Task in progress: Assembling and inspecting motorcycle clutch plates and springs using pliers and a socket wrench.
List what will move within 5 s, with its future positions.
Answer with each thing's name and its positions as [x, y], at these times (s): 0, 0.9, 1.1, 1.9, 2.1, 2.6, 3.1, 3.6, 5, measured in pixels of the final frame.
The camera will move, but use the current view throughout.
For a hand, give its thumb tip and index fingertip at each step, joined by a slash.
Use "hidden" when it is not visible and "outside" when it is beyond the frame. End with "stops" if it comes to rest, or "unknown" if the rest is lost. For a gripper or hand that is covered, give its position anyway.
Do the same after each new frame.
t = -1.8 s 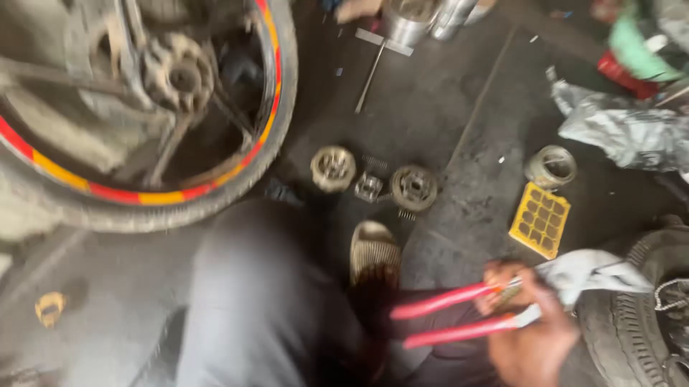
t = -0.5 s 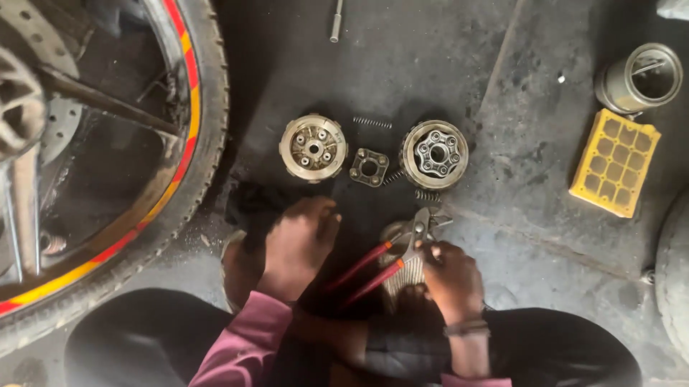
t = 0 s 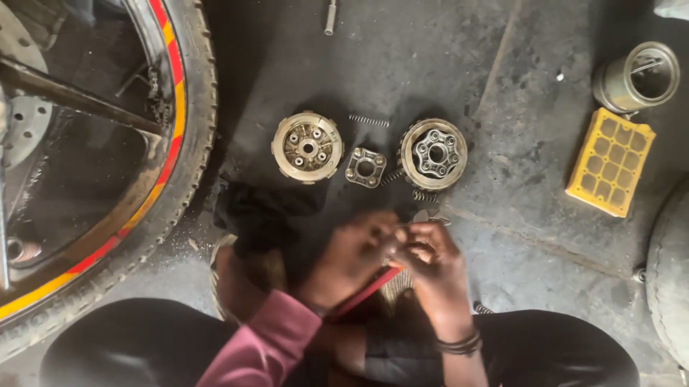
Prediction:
red-handled groove-joint pliers: [392, 269] [412, 251] [430, 335] outside outside [428, 339] [416, 336] [452, 372] outside
left hand: [387, 235]/[388, 217] [397, 280]/[392, 266] [419, 361]/[423, 340] outside outside outside outside outside outside
right hand: [398, 246]/[406, 230] [429, 278]/[414, 264] [464, 356]/[414, 315] outside outside [406, 378]/[416, 340] outside outside outside

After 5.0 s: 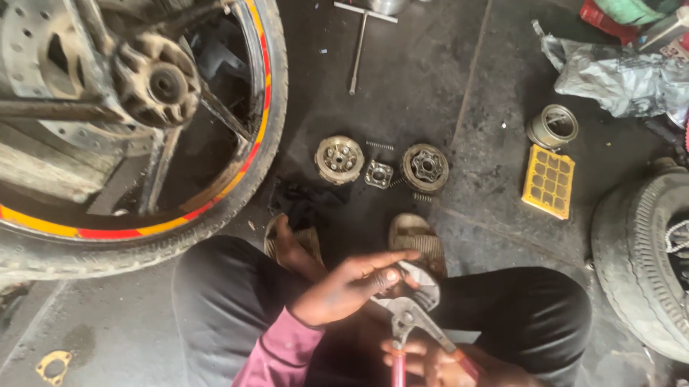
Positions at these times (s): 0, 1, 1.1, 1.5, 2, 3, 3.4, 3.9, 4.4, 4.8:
red-handled groove-joint pliers: [418, 342] [415, 379] [419, 379] [412, 375] [411, 371] [476, 342] [459, 325] [449, 336] [468, 375] outside
dark clutch coil spring: [392, 282] [386, 306] [387, 305] [384, 307] [355, 288] [390, 377] [383, 376] hidden hidden hidden
left hand: [398, 279]/[418, 258] [379, 296]/[405, 292] [380, 296]/[405, 293] [380, 295]/[403, 292] [348, 270]/[366, 274] outside [419, 380]/[408, 383] [425, 380]/[414, 370] outside outside
right hand: [461, 365]/[400, 347] outside outside outside outside outside/[527, 379] outside/[500, 379] outside/[446, 352] unknown

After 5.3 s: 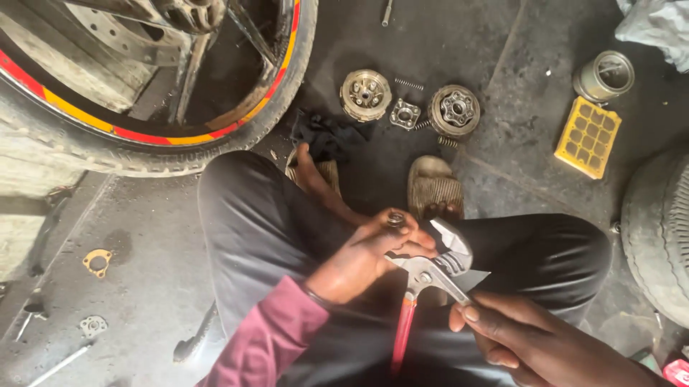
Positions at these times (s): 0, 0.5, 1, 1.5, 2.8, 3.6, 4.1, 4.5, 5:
red-handled groove-joint pliers: [433, 296] [433, 290] [415, 293] [411, 294] [398, 291] [426, 298] [411, 296] [404, 292] [397, 291]
dark clutch coil spring: [395, 223] [387, 219] [387, 224] [382, 234] [374, 222] [395, 238] [390, 224] [392, 225] [386, 224]
left hand: [400, 231]/[415, 230] [393, 225]/[414, 225] [394, 240]/[414, 230] [389, 248]/[410, 237] [370, 225]/[391, 231] [383, 237]/[405, 239] [383, 218]/[402, 226] [385, 220]/[402, 227] [380, 221]/[395, 224]
right hand: [474, 307]/[466, 321] [475, 306]/[468, 324] [440, 306]/[436, 326] [433, 323]/[421, 312] [423, 341]/[393, 313] [455, 340]/[433, 329] [416, 327]/[387, 309] [406, 323]/[387, 282] [387, 310]/[374, 286]

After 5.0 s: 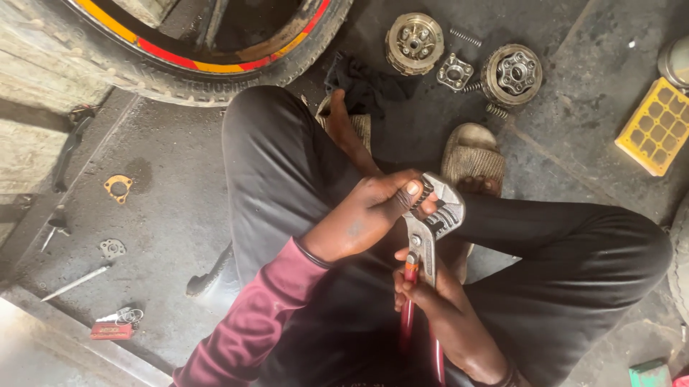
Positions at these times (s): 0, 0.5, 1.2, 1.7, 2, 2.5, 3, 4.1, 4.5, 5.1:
red-handled groove-joint pliers: [420, 267] [432, 259] [435, 254] [433, 266] [439, 263] [439, 275] [433, 272] [441, 275] [453, 287] [432, 276]
dark clutch coil spring: [422, 195] [433, 187] [439, 177] [449, 185] [444, 188] [517, 174] [502, 177] [517, 188] [494, 161] [409, 203]
left hand: [417, 190]/[432, 196] [429, 177]/[443, 192] [447, 197]/[459, 153] [434, 201]/[463, 168] [429, 203]/[455, 173] [491, 175]/[535, 169] [491, 177]/[526, 179] [501, 185]/[537, 188] [471, 167]/[508, 158] [401, 209]/[423, 188]
right hand: [407, 284]/[396, 258] [424, 257]/[411, 258] [428, 259]/[410, 245] [427, 276]/[415, 255] [445, 285]/[435, 267] [465, 293]/[447, 293] [454, 280]/[430, 278] [467, 274]/[441, 288] [479, 286]/[426, 289] [454, 271]/[411, 272]

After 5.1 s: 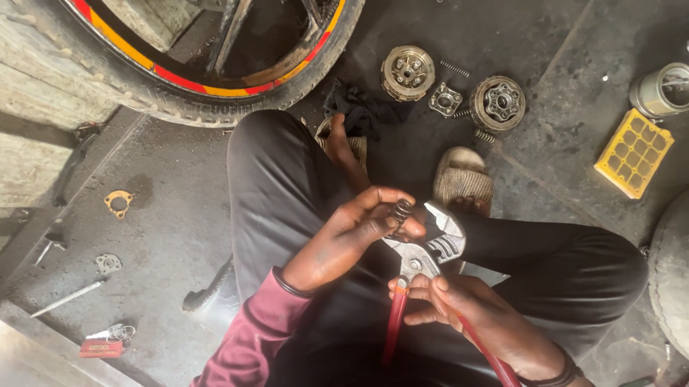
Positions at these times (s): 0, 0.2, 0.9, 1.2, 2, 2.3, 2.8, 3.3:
red-handled groove-joint pliers: [421, 285] [419, 286] [407, 277] [396, 267] [453, 249] [453, 231] [447, 214] [459, 212]
dark clutch coil spring: [399, 215] [395, 217] [378, 209] [364, 198] [407, 260] [399, 236] [386, 211] [424, 207]
left hand: [392, 220]/[412, 202] [386, 219]/[410, 203] [368, 209]/[391, 196] [355, 191]/[374, 182] [433, 268]/[424, 271] [427, 247]/[410, 248] [409, 229]/[401, 228] [450, 202]/[438, 200]
right hand: [441, 280]/[401, 282] [419, 302]/[401, 265] [426, 328]/[403, 295] [424, 328]/[406, 306] [482, 287]/[464, 294] [486, 263]/[460, 279] [574, 254]/[495, 215] [517, 228]/[479, 205]

